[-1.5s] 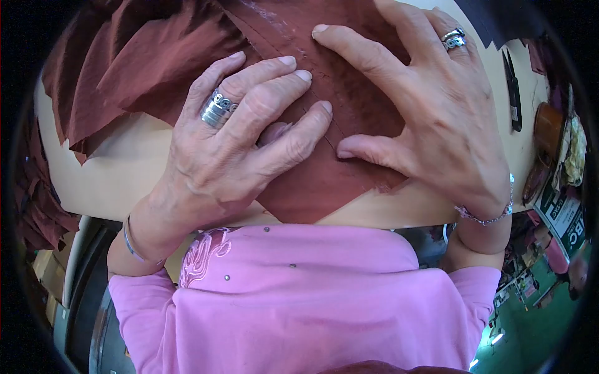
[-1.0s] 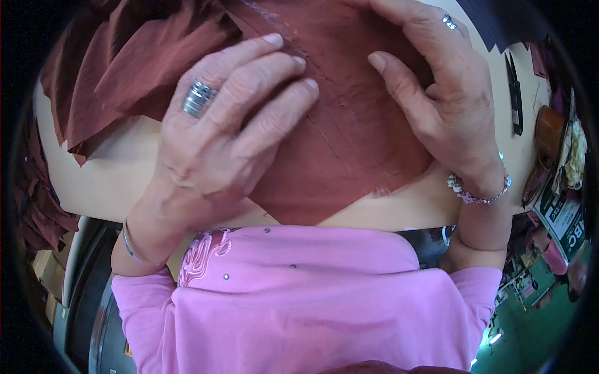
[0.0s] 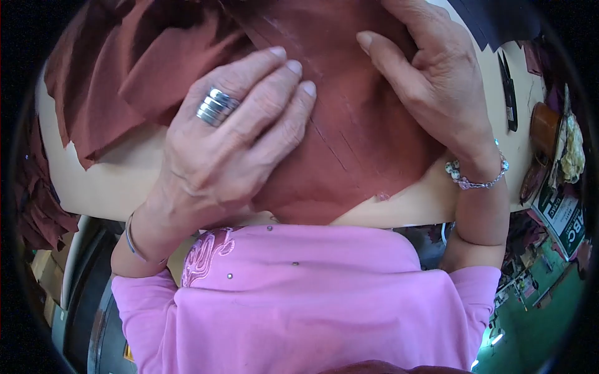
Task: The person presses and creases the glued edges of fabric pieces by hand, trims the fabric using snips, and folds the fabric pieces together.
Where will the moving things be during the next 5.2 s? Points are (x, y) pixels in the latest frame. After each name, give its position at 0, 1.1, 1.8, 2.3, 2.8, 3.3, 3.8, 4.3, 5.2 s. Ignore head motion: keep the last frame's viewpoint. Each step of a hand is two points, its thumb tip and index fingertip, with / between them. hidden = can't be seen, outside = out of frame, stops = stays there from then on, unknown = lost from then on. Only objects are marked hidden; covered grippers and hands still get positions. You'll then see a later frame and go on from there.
rust-brown fabric piece with dark lining: (314, 103) (318, 110) (312, 107) (310, 108) (308, 108) (305, 107) (303, 110) (301, 109) (297, 114)
left hand: (269, 123)/(309, 87) (274, 127)/(310, 93) (256, 114)/(301, 78) (265, 100)/(303, 67) (258, 95)/(288, 58) (257, 101)/(292, 62) (259, 98)/(293, 61) (257, 97)/(294, 60) (259, 99)/(299, 63)
right hand: (367, 38)/outside (364, 28)/outside (365, 23)/outside (362, 24)/outside (364, 16)/outside (329, 46)/outside (324, 78)/outside (329, 85)/outside (328, 86)/outside

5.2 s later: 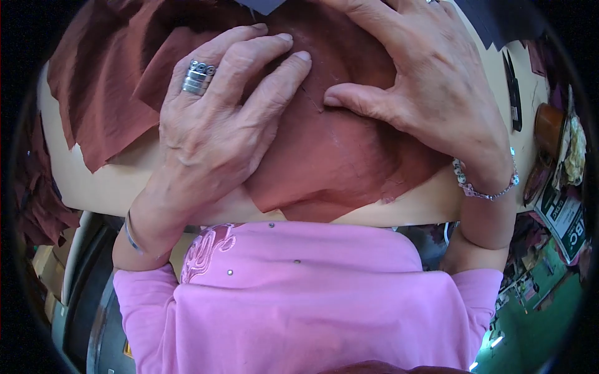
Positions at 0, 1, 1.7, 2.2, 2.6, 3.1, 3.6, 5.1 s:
rust-brown fabric piece with dark lining: (304, 108) (303, 117) (311, 114) (307, 114) (305, 111) (296, 95) (290, 96) (308, 102)
right hand: (335, 81)/outside (312, 68)/outside (301, 55)/outside (303, 69)/outside (307, 71)/outside (315, 91)/outside (311, 72)/outside (354, 57)/outside

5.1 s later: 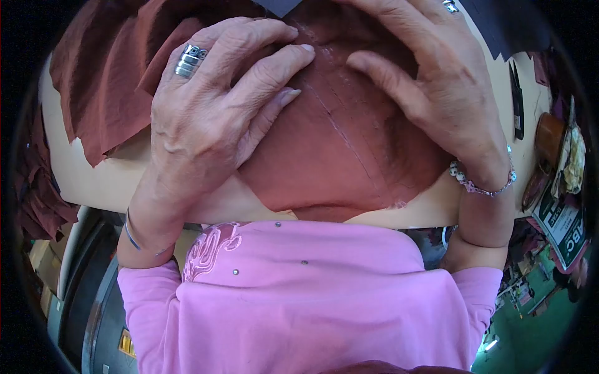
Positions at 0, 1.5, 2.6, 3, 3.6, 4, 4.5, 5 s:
rust-brown fabric piece with dark lining: (309, 103) (294, 98) (305, 119) (275, 117) (275, 117) (281, 118) (297, 120) (303, 133)
right hand: (355, 60)/outside (335, 41)/outside (351, 43)/outside (358, 4)/outside (367, 21)/outside (366, 22)/outside (394, 17)/outside outside

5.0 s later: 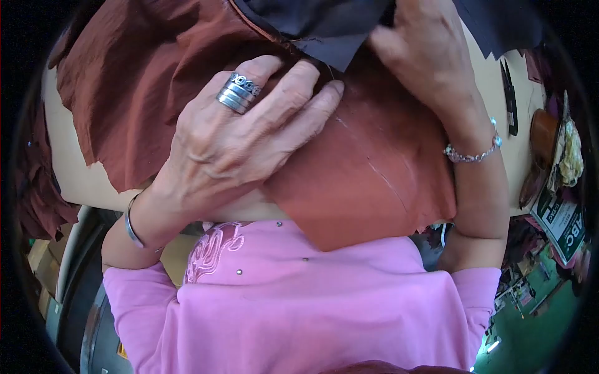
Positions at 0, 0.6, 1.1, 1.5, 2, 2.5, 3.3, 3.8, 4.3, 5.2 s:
rust-brown fabric piece with dark lining: (318, 131) (284, 102) (257, 94) (243, 90) (250, 108) (236, 85) (259, 90) (259, 92) (244, 102) (236, 89)
left hand: (277, 117)/(336, 85) (261, 77)/(306, 40) (253, 35)/(248, 6) (226, 25)/outside (282, 39)/outside outside (224, 107)/(236, 71) (224, 104)/(222, 84) (247, 54)/(251, 21) (250, 15)/(240, 4)
right hand: (387, 4)/outside (439, 48)/(427, 2) (333, 106)/(317, 79) (329, 127)/(329, 110) (323, 129)/(314, 106) (327, 118)/(316, 97) (345, 105)/(321, 98) (343, 110)/(313, 100) (311, 124)/(304, 102) (313, 120)/(310, 101)

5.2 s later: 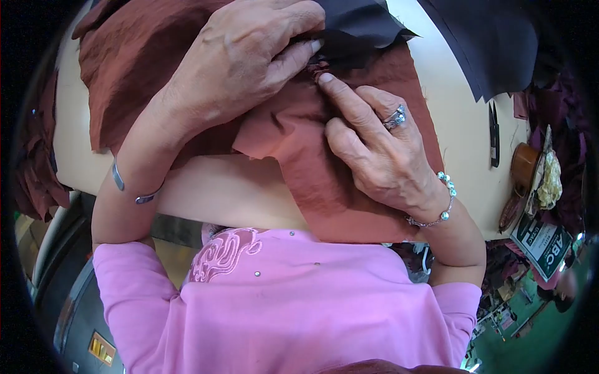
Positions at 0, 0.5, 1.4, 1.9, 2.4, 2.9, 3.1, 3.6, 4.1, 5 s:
rust-brown fabric piece with dark lining: (281, 108) (287, 109) (280, 107) (275, 109) (270, 107) (271, 109) (268, 108) (290, 127) (292, 124) (255, 95)
left hand: (305, 47)/(302, 36) (305, 41)/(309, 37) (299, 36)/(307, 31) (303, 39)/(305, 33) (294, 38)/(290, 30) (294, 49)/(293, 29) (290, 56)/(295, 33) (291, 63)/(296, 39) (274, 39)/(276, 12) (255, 11)/outside
right hand: (336, 144)/(337, 128) (332, 146)/(328, 130) (334, 134)/(340, 128) (327, 129)/(309, 114) (323, 128)/(289, 95) (328, 143)/(310, 111) (330, 151)/(312, 116) (375, 215)/(365, 190) (370, 238)/(372, 223) (322, 235)/(282, 221)

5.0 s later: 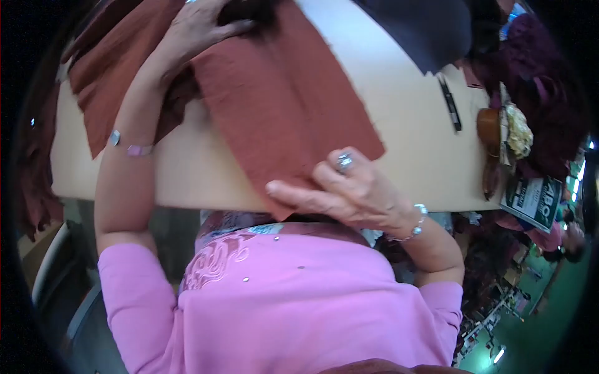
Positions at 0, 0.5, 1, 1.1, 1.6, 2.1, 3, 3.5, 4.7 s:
rust-brown fabric piece with dark lining: (243, 84) (231, 79) (225, 76) (224, 79) (231, 89) (236, 97) (249, 99) (243, 72) (235, 13)
black thread snips: (450, 103) (453, 97) (309, 44) (267, 41) (262, 57) (301, 111) (427, 131) (439, 119) (439, 119)
left hand: (239, 30)/(233, 6) (236, 39)/(232, 18) (229, 29)/(232, 11) (229, 29)/(232, 10) (244, 43)/(234, 14) (245, 44)/(234, 15) (250, 39)/(239, 10) (239, 31)/(239, 10) (270, 45)/(265, 29)
right hand: (309, 201)/(271, 183) (450, 101)/(457, 89) (319, 52)/(295, 38) (287, 42)/(266, 34) (289, 60)/(272, 50) (329, 119)/(310, 100) (423, 140)/(427, 111) (359, 147)/(355, 131) outside

